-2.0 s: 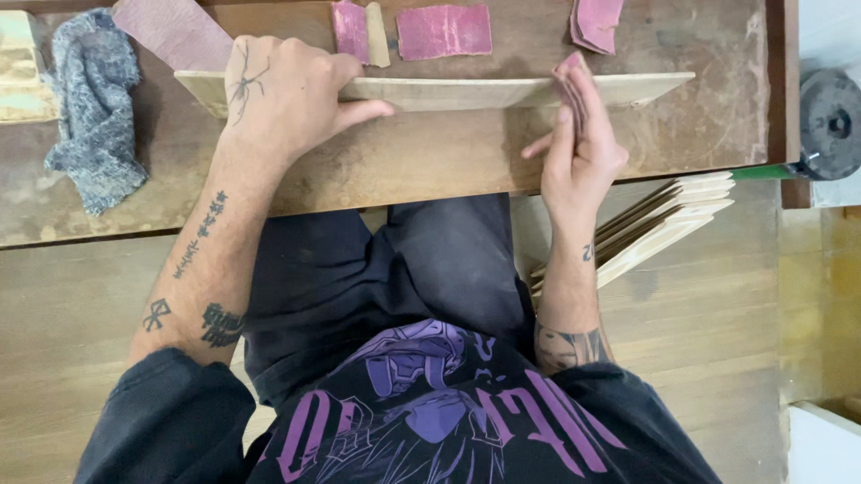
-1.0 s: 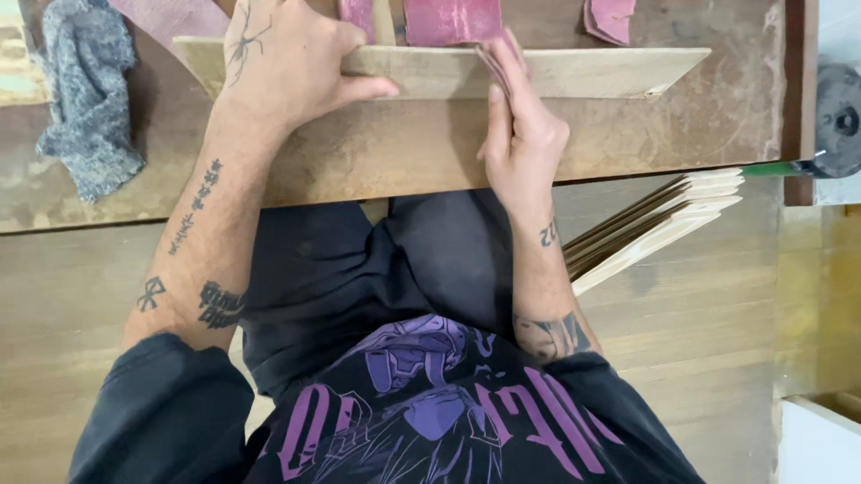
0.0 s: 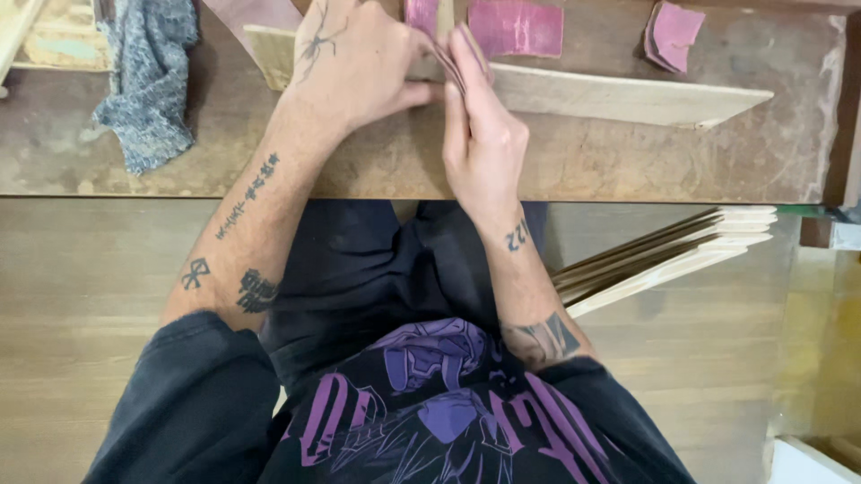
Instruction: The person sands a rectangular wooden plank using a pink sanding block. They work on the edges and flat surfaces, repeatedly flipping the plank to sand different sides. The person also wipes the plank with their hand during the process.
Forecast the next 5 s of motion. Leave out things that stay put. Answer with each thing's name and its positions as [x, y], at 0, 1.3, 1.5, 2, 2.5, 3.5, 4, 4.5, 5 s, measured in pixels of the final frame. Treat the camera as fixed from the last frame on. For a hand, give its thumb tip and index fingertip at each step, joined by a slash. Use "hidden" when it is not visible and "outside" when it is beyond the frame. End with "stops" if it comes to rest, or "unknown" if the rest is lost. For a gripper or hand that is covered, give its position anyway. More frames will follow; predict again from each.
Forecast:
folded pink sandpaper: [457, 56] [587, 51] [562, 76] [557, 49] [577, 77] [553, 70] [560, 60] [669, 50] [722, 87]
left hand: [444, 96]/[400, 71] [456, 103]/[388, 76] [458, 103]/[389, 74] [456, 101]/[393, 68] [455, 98]/[381, 73] [451, 98]/[384, 66] [450, 94]/[372, 70] stops
right hand: [453, 94]/[453, 47] [579, 87]/[606, 45] [544, 98]/[566, 59] [543, 82]/[573, 41] [576, 105]/[599, 64] [552, 100]/[561, 64] [574, 97]/[577, 48] [646, 79]/[662, 56] [715, 114]/[756, 80]

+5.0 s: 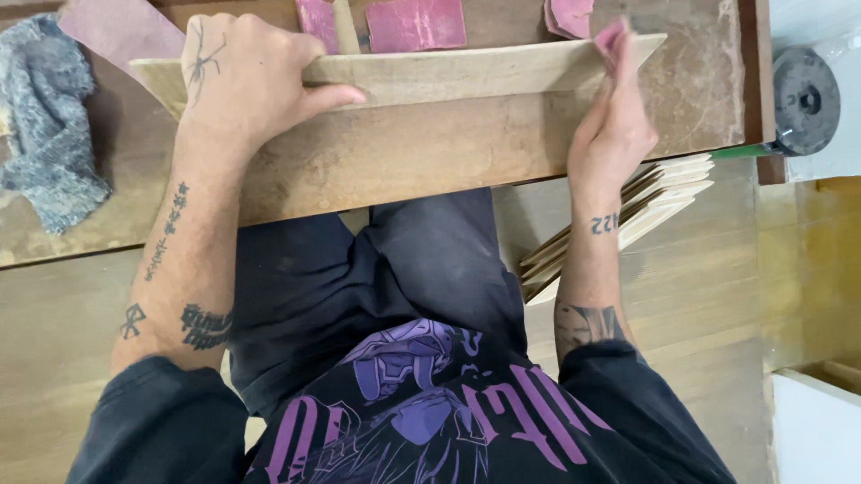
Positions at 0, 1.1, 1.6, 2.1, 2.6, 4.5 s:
long light wooden plank: [401, 78] [405, 112] [391, 155] [393, 150] [387, 150] [351, 160]
folded pink sandpaper: [613, 46] [493, 93] [498, 158] [328, 149] [473, 137] [415, 151]
left hand: [368, 101]/[284, 88] [369, 135]/[311, 128] [377, 224]/[296, 116] [328, 198]/[282, 115] [338, 206]/[287, 123] [306, 180]/[267, 131]
right hand: [615, 73]/[639, 34] [490, 111]/[480, 91] [491, 177]/[487, 158] [340, 171]/[322, 149] [471, 158]/[465, 114] [420, 210]/[413, 148]

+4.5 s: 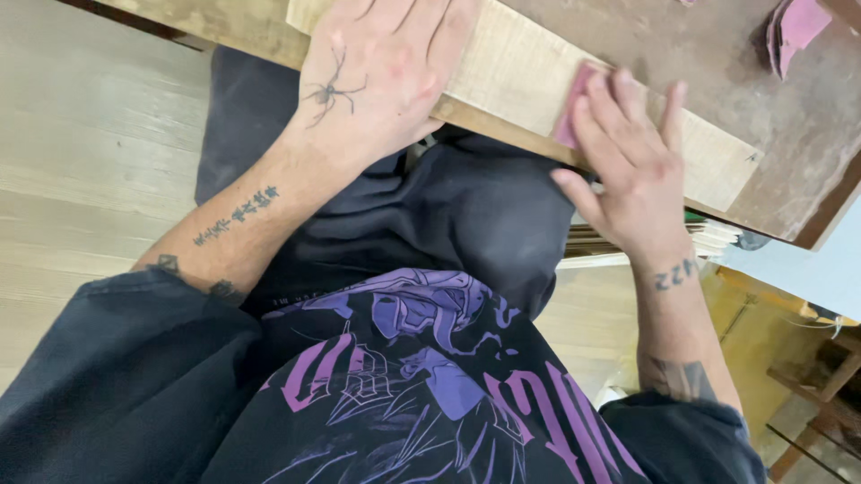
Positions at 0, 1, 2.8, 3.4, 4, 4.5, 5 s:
long light wooden plank: [531, 78] [533, 74] hidden [531, 81] [551, 88] [542, 83] [535, 78]
folded pink sandpaper: [584, 105] [676, 159] [650, 139] [670, 143] [541, 80] [601, 98] [655, 140]
left hand: [449, 67]/outside [415, 70]/[431, 1] unknown
right hand: [550, 172]/[577, 99] [626, 208]/[667, 157] [590, 214]/[632, 138] [594, 206]/[648, 134] [502, 191]/[521, 88] [548, 209]/[568, 99] [604, 228]/[628, 133]

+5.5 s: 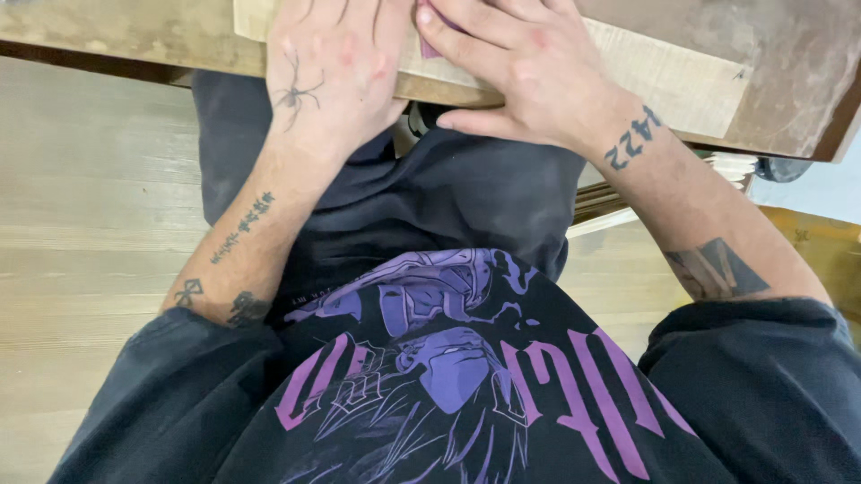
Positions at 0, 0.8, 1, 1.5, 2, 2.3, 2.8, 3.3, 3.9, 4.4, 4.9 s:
long light wooden plank: [498, 47] [488, 44] [495, 37] [518, 46] [511, 44] [508, 43] [496, 45] [495, 40] [498, 32] [490, 45] [501, 31]
folded pink sandpaper: [436, 32] [442, 27] [618, 71] [532, 33] [513, 46] [433, 29] [473, 34] [578, 71] [478, 27] [545, 83] [515, 29]
left hand: [389, 44]/[396, 5] [410, 42]/outside [396, 82]/outside [391, 41]/outside [382, 50]/outside [386, 55]/outside [380, 51]/outside [377, 56]/outside [381, 70]/outside [375, 59]/outside [389, 79]/outside
right hand: [437, 130]/[424, 21] [442, 125]/[429, 33] [578, 146]/[588, 76] [508, 137]/[497, 32] [500, 148]/[497, 45] [447, 127]/[426, 28] [465, 139]/[460, 35] [570, 155]/[574, 79] [494, 135]/[488, 46] [539, 181]/[544, 85] [501, 134]/[505, 41]

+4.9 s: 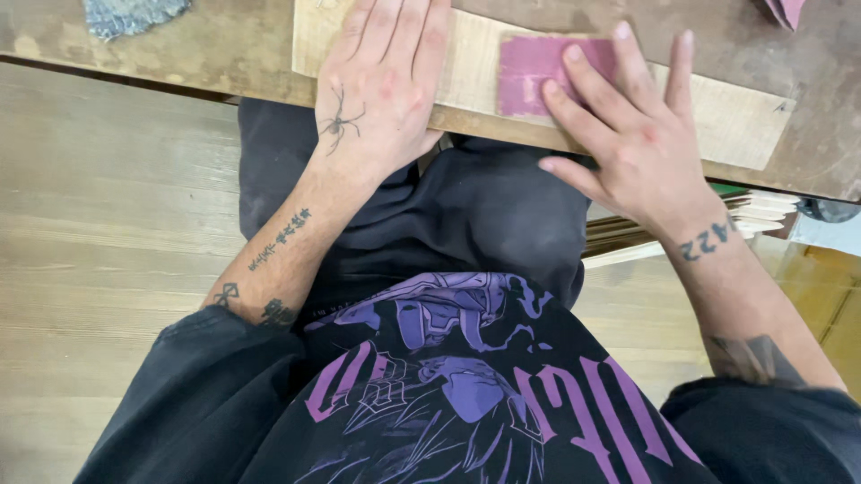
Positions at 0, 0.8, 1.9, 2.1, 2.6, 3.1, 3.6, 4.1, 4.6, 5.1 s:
long light wooden plank: [541, 77] [541, 78] [546, 78] [553, 82] [549, 80] [549, 82] [552, 85] [554, 84] [554, 81] [558, 87]
folded pink sandpaper: [554, 75] [600, 100] [597, 97] [545, 79] [607, 64] [652, 105] [499, 79] [560, 73] [701, 110] [757, 128]
right hand: [536, 167]/[545, 85] [562, 179]/[586, 112] [548, 176]/[573, 102] [521, 144]/[524, 90] [565, 114]/[576, 79] [611, 140]/[621, 118] [482, 120]/[485, 99] [571, 106]/[578, 93] [662, 125]/[675, 113] [698, 143]/[708, 124]

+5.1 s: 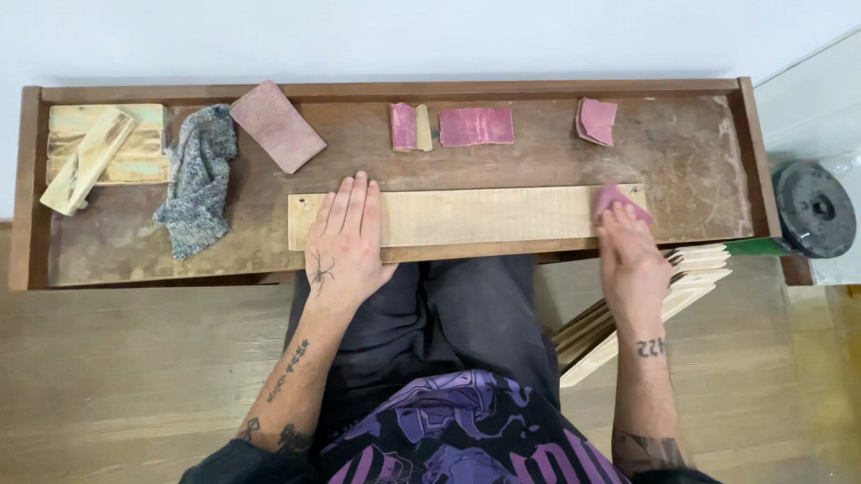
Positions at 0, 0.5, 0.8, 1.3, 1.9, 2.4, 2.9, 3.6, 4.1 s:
folded pink sandpaper: [620, 207] [462, 220] [596, 204] [607, 211] [560, 213] [443, 224] [425, 210] [410, 217] [505, 187]
right hand: [588, 227]/[587, 212] [454, 249]/[448, 235] [558, 225]/[563, 209] [576, 229]/[574, 215] [539, 231]/[534, 225] [445, 250]/[438, 238] [426, 249]/[414, 222] [390, 278]/[393, 234] [463, 246]/[484, 202]

